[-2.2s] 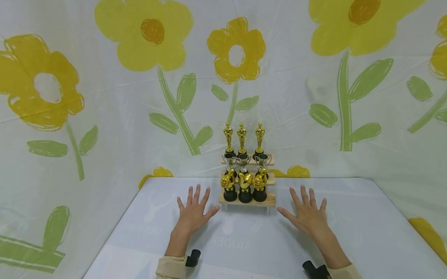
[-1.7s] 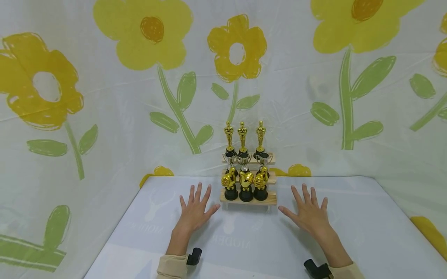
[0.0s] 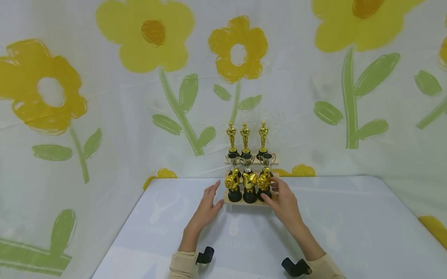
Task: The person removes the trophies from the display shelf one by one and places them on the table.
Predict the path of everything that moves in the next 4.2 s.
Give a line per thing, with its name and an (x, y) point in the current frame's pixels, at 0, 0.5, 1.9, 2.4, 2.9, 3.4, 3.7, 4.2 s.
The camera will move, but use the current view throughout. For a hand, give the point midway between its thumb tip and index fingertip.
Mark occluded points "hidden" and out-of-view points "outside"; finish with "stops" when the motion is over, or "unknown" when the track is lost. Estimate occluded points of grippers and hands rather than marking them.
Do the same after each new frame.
gold thumbs-up trophy: (264, 186) (265, 185) (273, 178) (291, 173) (293, 178) (291, 185) stops
right hand: (265, 188) (265, 187) (274, 180) (291, 175) (294, 179) (292, 185) stops

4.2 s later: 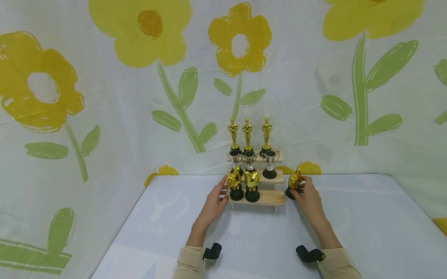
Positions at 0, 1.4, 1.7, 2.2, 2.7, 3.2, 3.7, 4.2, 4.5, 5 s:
gold heart-hands trophy: (252, 185) (252, 185) (252, 185) (252, 184) (252, 184) (252, 184) (252, 185) (265, 182) (274, 180) (297, 173)
right hand: (296, 185) (277, 180) (257, 182) (252, 182) (252, 182) (252, 182) (253, 182) (266, 179) (276, 177) (299, 171)

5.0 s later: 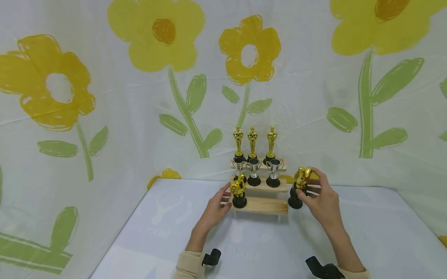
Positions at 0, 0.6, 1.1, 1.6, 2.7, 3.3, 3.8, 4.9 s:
gold heart-hands trophy: (301, 183) (321, 184) (317, 192) (314, 194) stops
right hand: (304, 181) (325, 181) (320, 189) (317, 193) (317, 193) (317, 191) (319, 187) (291, 183)

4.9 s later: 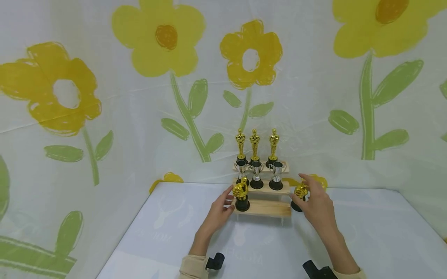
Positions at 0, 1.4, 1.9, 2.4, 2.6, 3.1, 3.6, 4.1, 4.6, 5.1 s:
gold thumbs-up trophy: (241, 195) (241, 194) (241, 194) (240, 194) (241, 194) (241, 195) (244, 196) (254, 197) (279, 195) (303, 194)
right hand: (295, 186) (240, 191) (240, 192) (240, 193) (239, 193) (240, 194) (243, 194) (253, 196) (277, 194) (302, 193)

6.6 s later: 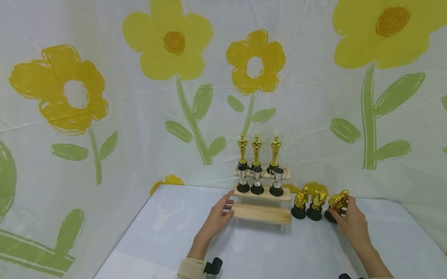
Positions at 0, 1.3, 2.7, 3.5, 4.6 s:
right hand: (338, 206) (337, 209) (337, 209) (341, 200) (326, 185)

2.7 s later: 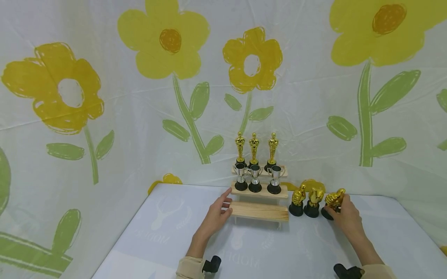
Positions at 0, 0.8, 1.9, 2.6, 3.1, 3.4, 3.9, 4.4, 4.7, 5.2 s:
right hand: (334, 206) (338, 197) (323, 182) (301, 181) (292, 179) (287, 177) (277, 174) (272, 173) stops

